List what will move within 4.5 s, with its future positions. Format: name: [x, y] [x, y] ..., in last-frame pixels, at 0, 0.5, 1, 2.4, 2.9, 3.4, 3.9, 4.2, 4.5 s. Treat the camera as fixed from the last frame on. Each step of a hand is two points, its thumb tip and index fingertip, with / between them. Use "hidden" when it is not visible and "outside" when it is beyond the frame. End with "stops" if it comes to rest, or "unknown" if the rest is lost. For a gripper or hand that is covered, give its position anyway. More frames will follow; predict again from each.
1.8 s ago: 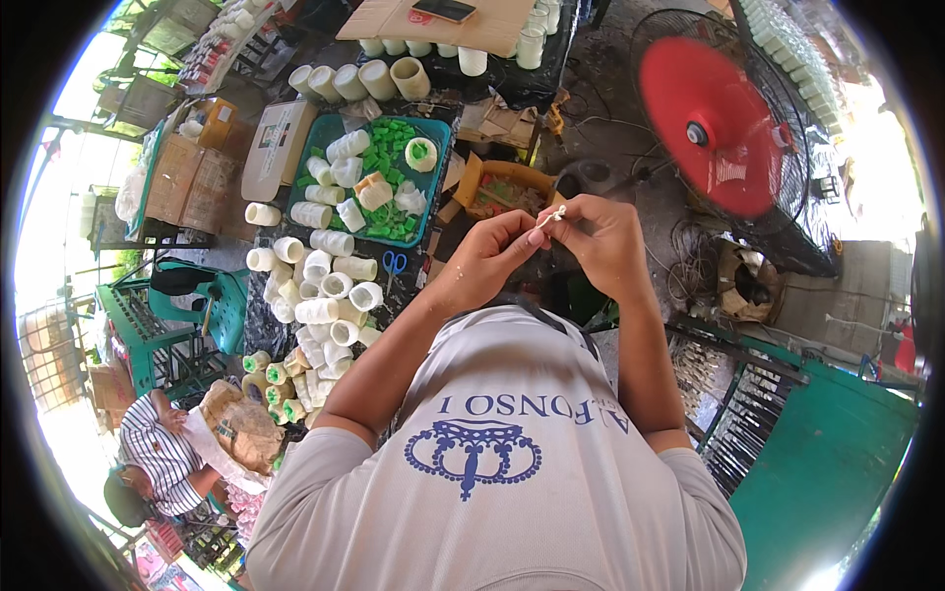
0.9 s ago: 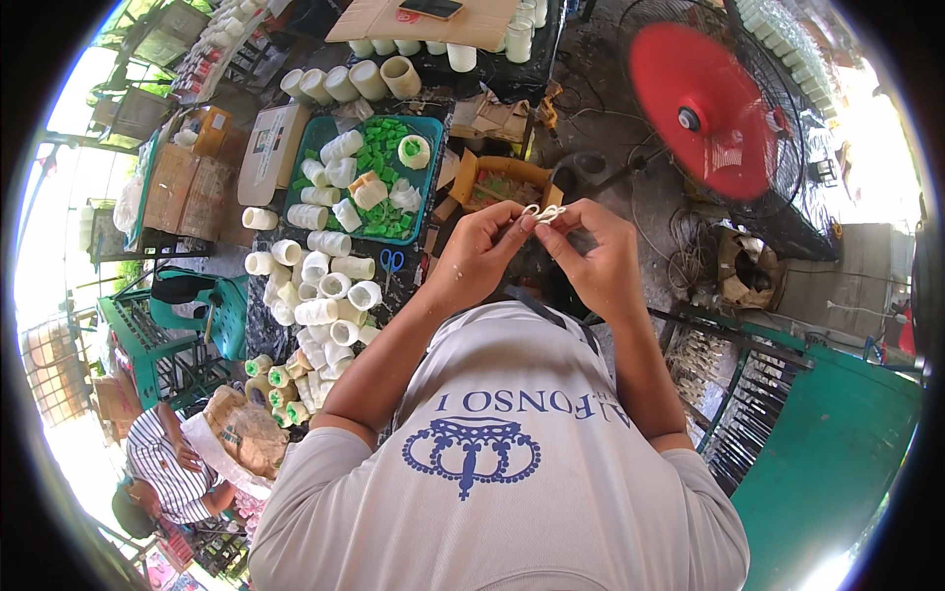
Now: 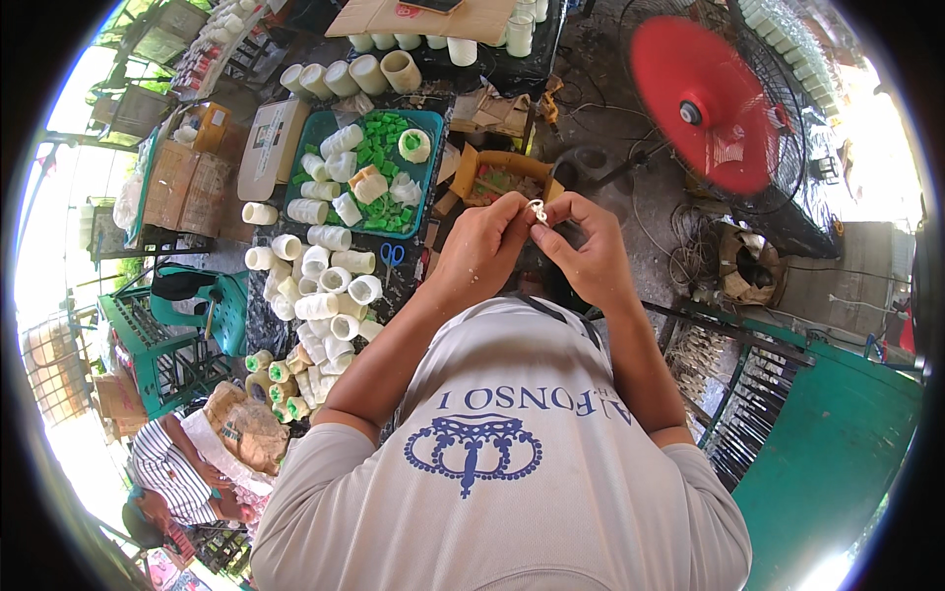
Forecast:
bundle of white wick string: [539, 213] [546, 226] [543, 221] [538, 231] [541, 235] [526, 240] [525, 217] [605, 179] [635, 207]
left hand: [533, 216]/[521, 222] [531, 234]/[516, 239] [532, 231]/[522, 238] [525, 226]/[527, 246] [520, 228]/[521, 239] [527, 229]/[534, 222] [510, 218]/[515, 241] [490, 224]/[485, 238] [472, 234]/[467, 244]
right hand: [542, 229]/[542, 225] [561, 235]/[568, 227] [558, 220]/[554, 221] [552, 209]/[544, 215] [562, 214]/[549, 218] [522, 254]/[524, 210] [545, 213]/[548, 215] [768, 146]/[742, 151] [886, 211]/[881, 202]

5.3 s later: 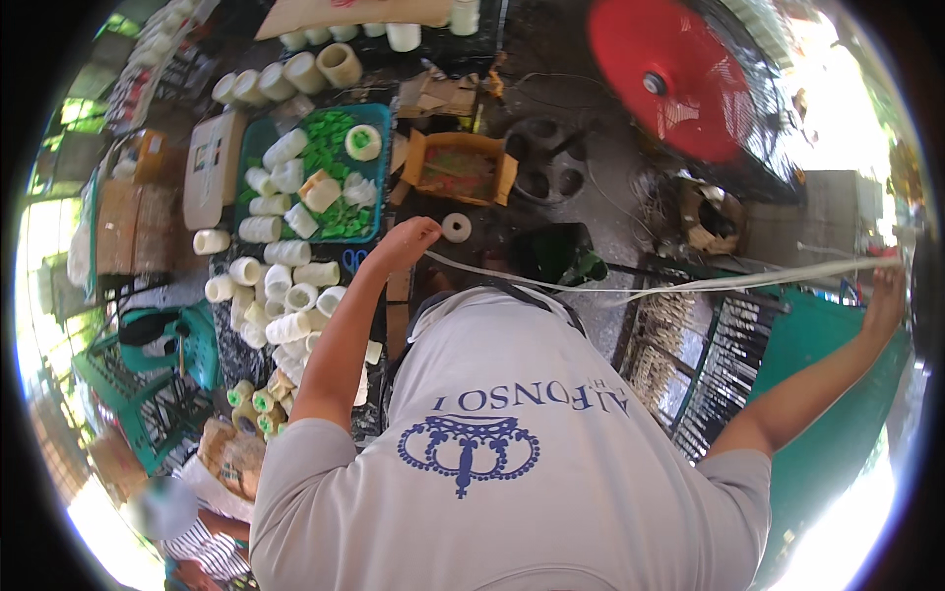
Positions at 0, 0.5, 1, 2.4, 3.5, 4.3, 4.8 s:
bundle of white wick string: [694, 285] [729, 244] [628, 203] [634, 243] [518, 181] [462, 266] [443, 270]
left hand: [443, 234]/[439, 229] [705, 223]/[720, 198] [509, 221]/[507, 218] [430, 223]/[431, 221] [333, 53]/[362, 72] [485, 206]/[471, 209] [444, 209]/[461, 225]
right hand: [896, 271]/[892, 255] [767, 229]/[765, 238] [884, 224]/[880, 211] [867, 296]/[859, 296] [672, 314]/[670, 318] [494, 208]/[485, 181] [471, 221]/[466, 204]

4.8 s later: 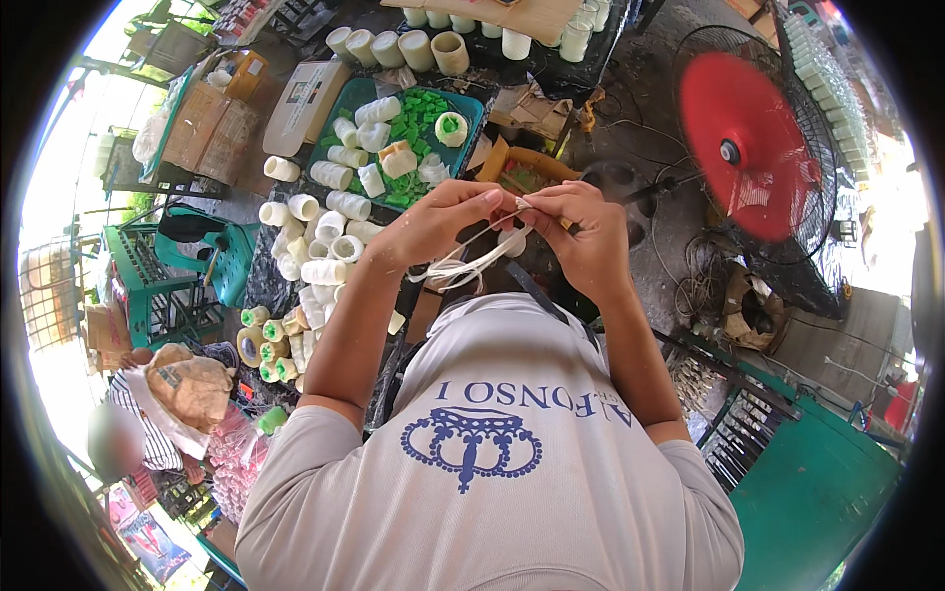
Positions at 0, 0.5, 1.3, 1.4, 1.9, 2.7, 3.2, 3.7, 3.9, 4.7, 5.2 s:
bundle of white wick string: [487, 254] [519, 230] [530, 210] [532, 211] [524, 234] [535, 207] [545, 194] [526, 187] [509, 192] [395, 256] [407, 250]
left hand: [506, 198]/[516, 220] [505, 214]/[508, 211] [521, 208]/[542, 191] [519, 208]/[535, 200] [510, 216]/[518, 213] [525, 214]/[541, 195] [531, 226]/[540, 174] [511, 207]/[527, 210] [496, 207]/[510, 206] [399, 266]/[414, 258] [408, 260]/[424, 249]
right hand: [526, 218]/[526, 201] [531, 210]/[532, 204] [524, 223]/[526, 210] [525, 225]/[527, 212] [529, 227]/[525, 222] [527, 221]/[527, 210] [532, 203]/[532, 198] [524, 192]/[508, 200] [506, 200]/[491, 205] [393, 271]/[391, 257] [407, 254]/[405, 247]

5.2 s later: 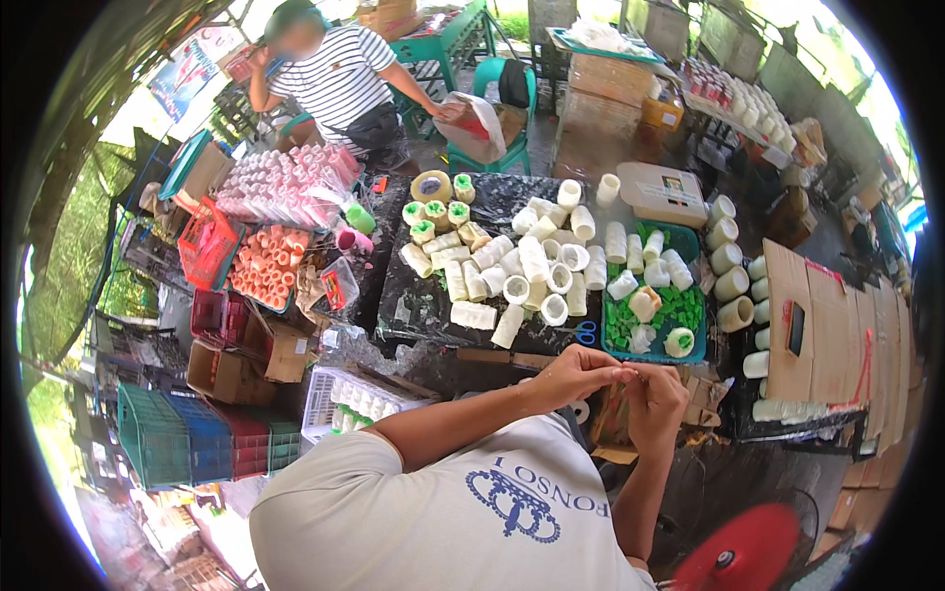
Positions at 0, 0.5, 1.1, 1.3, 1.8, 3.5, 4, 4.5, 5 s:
bundle of white wick string: [626, 369] [652, 412] [677, 458] [690, 463] [680, 517] [552, 538] [575, 531] [589, 512] [631, 480]
left hand: [619, 372]/[625, 380] [656, 401]/[655, 409] [679, 440]/[669, 455] [673, 442]/[659, 449] [638, 412]/[632, 410] [586, 357]/[562, 366] [593, 366]/[577, 362] [667, 340]/[657, 349] [691, 242]/[681, 256]
right hand: [625, 372]/[630, 368] [689, 405]/[688, 402] [671, 451]/[680, 440] [714, 488]/[711, 489] unknown

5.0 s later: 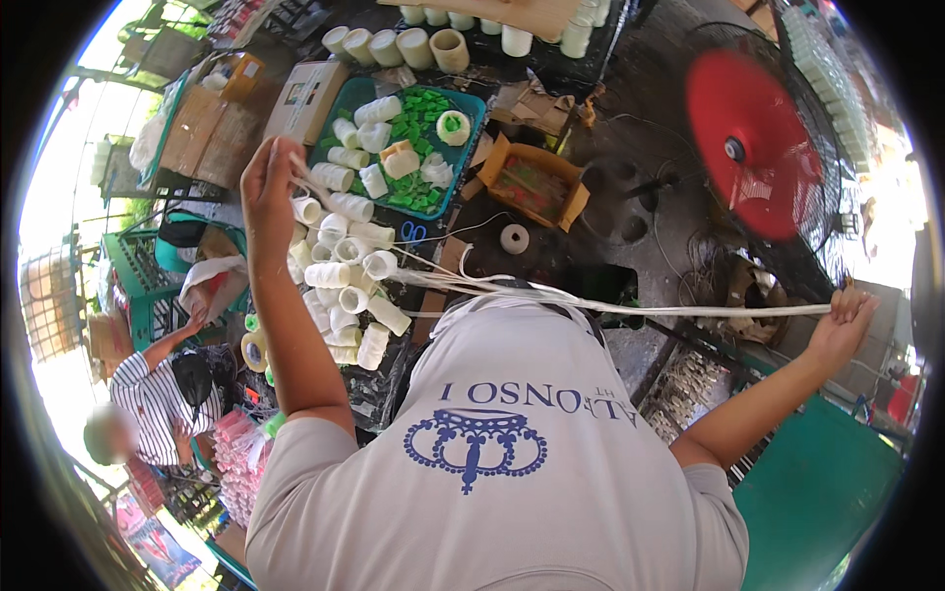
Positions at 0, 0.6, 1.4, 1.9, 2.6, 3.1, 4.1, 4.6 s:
bundle of white wick string: [546, 298] [592, 323] [615, 168] [448, 148] [378, 226] [376, 262] [359, 307] [379, 316]
left hand: [288, 141]/[305, 152] [288, 140]/[299, 155] [603, 173]/[618, 191] outside [69, 270]/[73, 270] [97, 311]/[94, 321] [62, 340]/[57, 331] [58, 343]/[59, 350]
right hand: [872, 298]/[856, 298] [875, 260]/[861, 264] [647, 130]/[608, 137] [506, 181]/[501, 217] [616, 217]/[613, 243] [601, 238]/[601, 257] [666, 226]/[663, 245] [720, 255]/[711, 271]

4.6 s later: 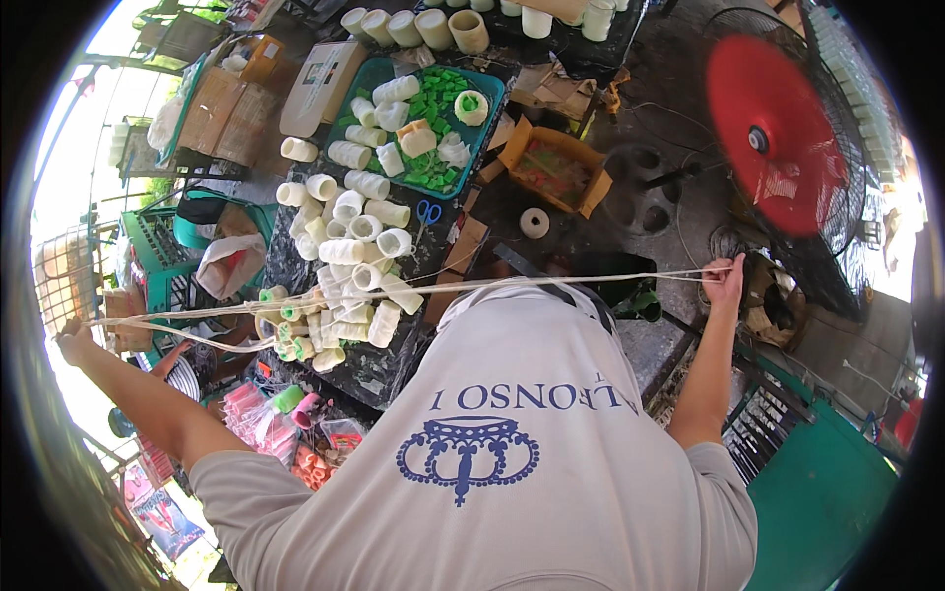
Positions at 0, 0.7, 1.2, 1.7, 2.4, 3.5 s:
bundle of white wick string: [384, 293] [318, 321] [472, 178] [494, 164] [501, 169] [561, 239]
left hand: [73, 317]/[74, 324] [78, 235]/[85, 243] [454, 135]/[473, 157] [484, 168]/[501, 180] [494, 185]/[514, 185] [527, 253]/[506, 268]
right hand: [742, 251]/[731, 268] [637, 231]/[630, 207] [504, 162]/[503, 136] [513, 168]/[514, 144] [516, 164]/[525, 147] [594, 223]/[611, 242]

